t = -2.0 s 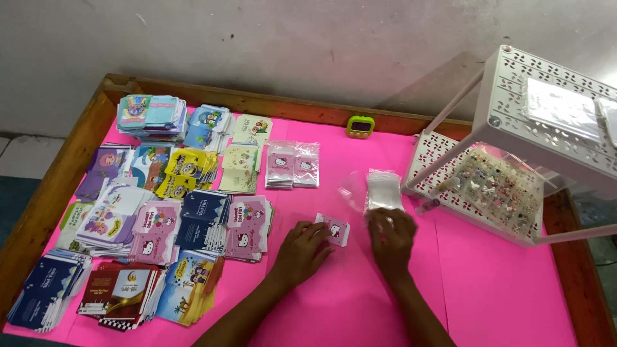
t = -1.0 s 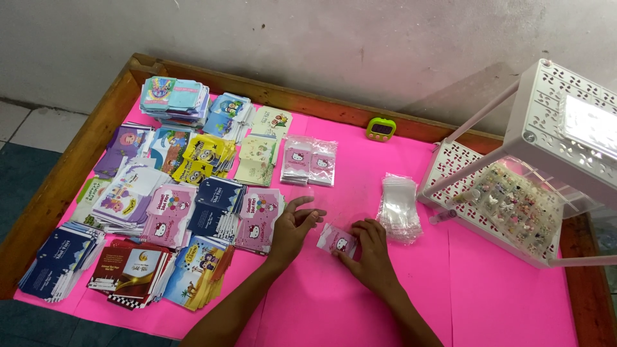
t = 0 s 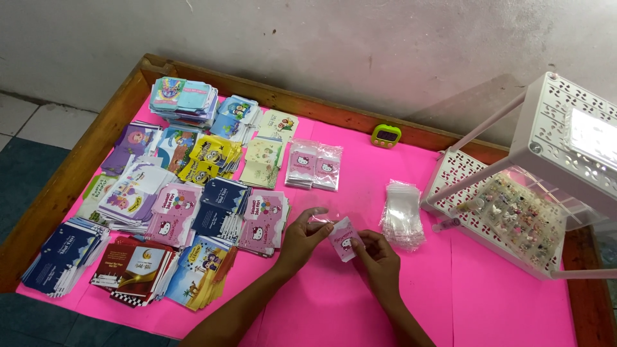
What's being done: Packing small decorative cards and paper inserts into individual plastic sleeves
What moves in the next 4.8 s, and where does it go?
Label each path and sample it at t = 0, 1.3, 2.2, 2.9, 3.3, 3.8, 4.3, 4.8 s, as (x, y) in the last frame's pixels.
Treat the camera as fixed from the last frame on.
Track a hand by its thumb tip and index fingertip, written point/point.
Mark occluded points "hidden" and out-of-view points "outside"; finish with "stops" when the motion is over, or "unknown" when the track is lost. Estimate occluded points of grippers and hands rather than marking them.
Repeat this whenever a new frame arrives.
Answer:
small folded pink Hello Kitty envelope: (345, 241) (341, 231) (343, 228) (349, 228) (352, 228) (349, 229) (346, 237) (353, 226)
clear plastic sleeve: (326, 218) (337, 228) (342, 227) (349, 228) (352, 228) (350, 228) (346, 237) (354, 221)
left hand: (332, 227)/(328, 211) (343, 241)/(336, 215) (340, 238)/(338, 238) (334, 229)/(334, 223) (336, 231)/(332, 230) (332, 227)/(333, 223) (329, 228)/(330, 229) (337, 234)/(336, 235)
right hand: (354, 243)/(357, 234) (356, 244)/(368, 238) (359, 243)/(373, 237) (360, 242)/(376, 230) (365, 240)/(381, 225) (363, 239)/(381, 223) (361, 241)/(376, 224) (361, 240)/(359, 240)

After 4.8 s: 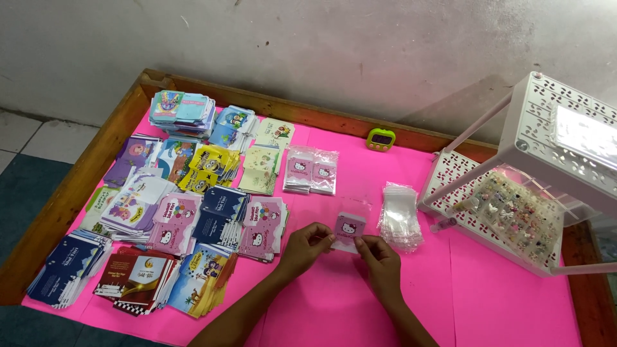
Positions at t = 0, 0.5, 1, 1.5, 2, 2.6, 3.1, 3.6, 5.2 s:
small folded pink Hello Kitty envelope: (349, 228) (345, 228) (344, 224) (343, 211) (327, 173) stops
clear plastic sleeve: (350, 224) (347, 224) (346, 220) (344, 208) (327, 171) stops
left hand: (334, 237)/(333, 238) (328, 234)/(327, 237) (326, 233)/(325, 232) (327, 233)/(324, 227) (335, 242)/(333, 233) (332, 241)/(332, 230) (335, 244)/(333, 230) (336, 246)/(335, 231) (335, 249)/(334, 236)
right hand: (358, 242)/(357, 243) (351, 243)/(351, 248) (344, 244)/(346, 234) (347, 229)/(350, 226) (332, 188)/(340, 182) (320, 192)/(336, 179) (317, 194)/(319, 178) (311, 196)/(335, 166) (332, 180)/(344, 166)

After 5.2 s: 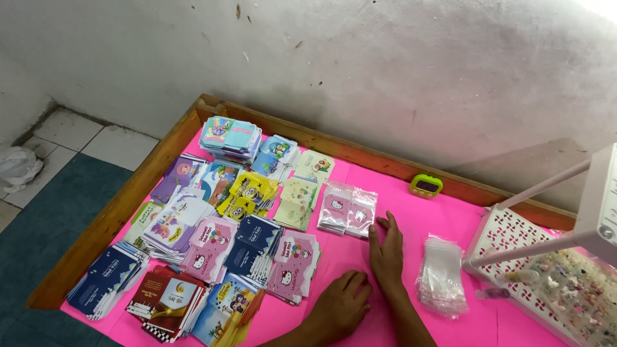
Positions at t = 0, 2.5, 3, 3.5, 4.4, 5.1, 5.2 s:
unfolded pink Hello Kitty card with white back: (293, 264) (293, 264) (293, 264) (293, 264) (367, 285) (375, 308) (368, 305)
left hand: (370, 304)/(370, 289) (370, 308)/(370, 292) (371, 318)/(381, 304) (347, 273)/(339, 247) (344, 273)/(346, 272) (379, 320)/(378, 296) (376, 328)/(383, 305)
right hand: (374, 228)/(387, 213) (379, 318)/(380, 300) (375, 329)/(385, 300) (370, 331)/(384, 306) (371, 331)/(384, 306) (495, 301)/(531, 309) (492, 295)/(509, 296)

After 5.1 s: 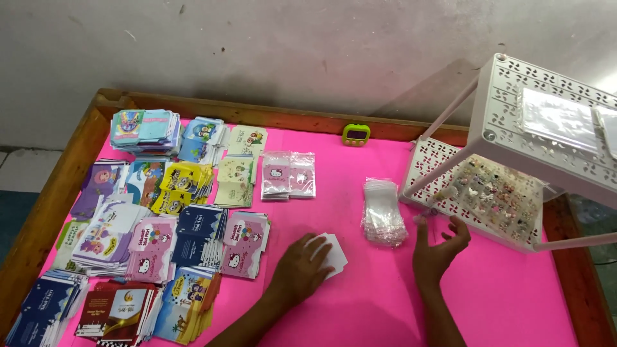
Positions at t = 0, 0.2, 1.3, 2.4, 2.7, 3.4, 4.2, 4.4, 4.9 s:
unfolded pink Hello Kitty card with white back: (326, 255) (320, 255) (314, 243) stops
small glue stick: (426, 215) (427, 214) (335, 282) (339, 239) (341, 240) (353, 253) (335, 283) (350, 266) (342, 241)
left hand: (331, 265)/(327, 244) (331, 272)/(334, 251) (320, 258)/(326, 245) (322, 257)/(324, 246) (322, 258)/(323, 246) (321, 257)/(323, 245) (322, 257)/(323, 232) (322, 258)/(324, 238) (321, 257)/(322, 244)
right hand: (422, 219)/(450, 217) (421, 215)/(435, 212) (324, 283)/(327, 275) (325, 237)/(332, 233) (327, 240)/(334, 235) (337, 254)/(343, 247) (321, 284)/(324, 277) (336, 266)/(339, 261) (328, 240)/(334, 235)

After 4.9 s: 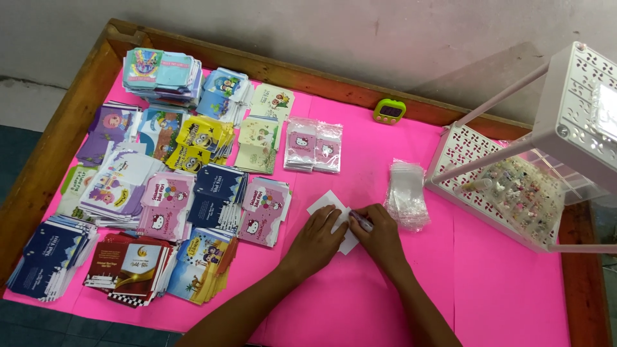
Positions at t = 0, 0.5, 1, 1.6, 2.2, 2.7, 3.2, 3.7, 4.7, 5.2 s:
small glue stick: (362, 222) (361, 221) (351, 265) (358, 259) (368, 228) (366, 226) (358, 258) (365, 252) (357, 217) (352, 266)
right hand: (351, 219)/(357, 215) (348, 220)/(354, 215) (340, 265)/(344, 259) (350, 256)/(352, 250) (356, 228)/(362, 221) (354, 225)/(360, 219) (347, 258)/(350, 254) (355, 253)/(356, 247) (345, 215)/(351, 210) (344, 264)/(347, 256)

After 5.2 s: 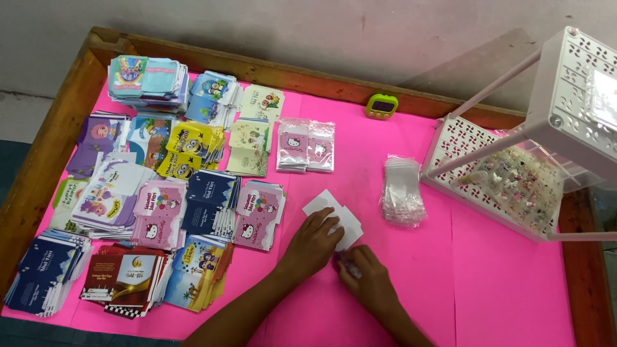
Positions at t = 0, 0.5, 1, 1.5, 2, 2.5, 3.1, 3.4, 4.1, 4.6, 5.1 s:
small glue stick: (349, 265) (353, 261) (353, 217) (353, 214) (364, 252) (359, 253) (380, 205) (380, 179) stops
left hand: (328, 235)/(337, 233) (330, 235)/(341, 229) (335, 236)/(343, 232) (335, 237)/(343, 232) (329, 235)/(341, 232) (330, 236)/(342, 232) (333, 241)/(344, 236) (346, 260)/(345, 238) (339, 246)/(344, 235) (339, 239)/(341, 236) (330, 241)/(339, 241)
right hand: (341, 264)/(343, 256) (340, 262)/(345, 255) (342, 216)/(348, 210) (343, 212)/(348, 208) (354, 251)/(358, 245) (349, 252)/(354, 247) (370, 211)/(375, 199) (377, 181)/(389, 169) (384, 205)/(392, 203) (353, 242)/(353, 239) (350, 240)/(354, 237)

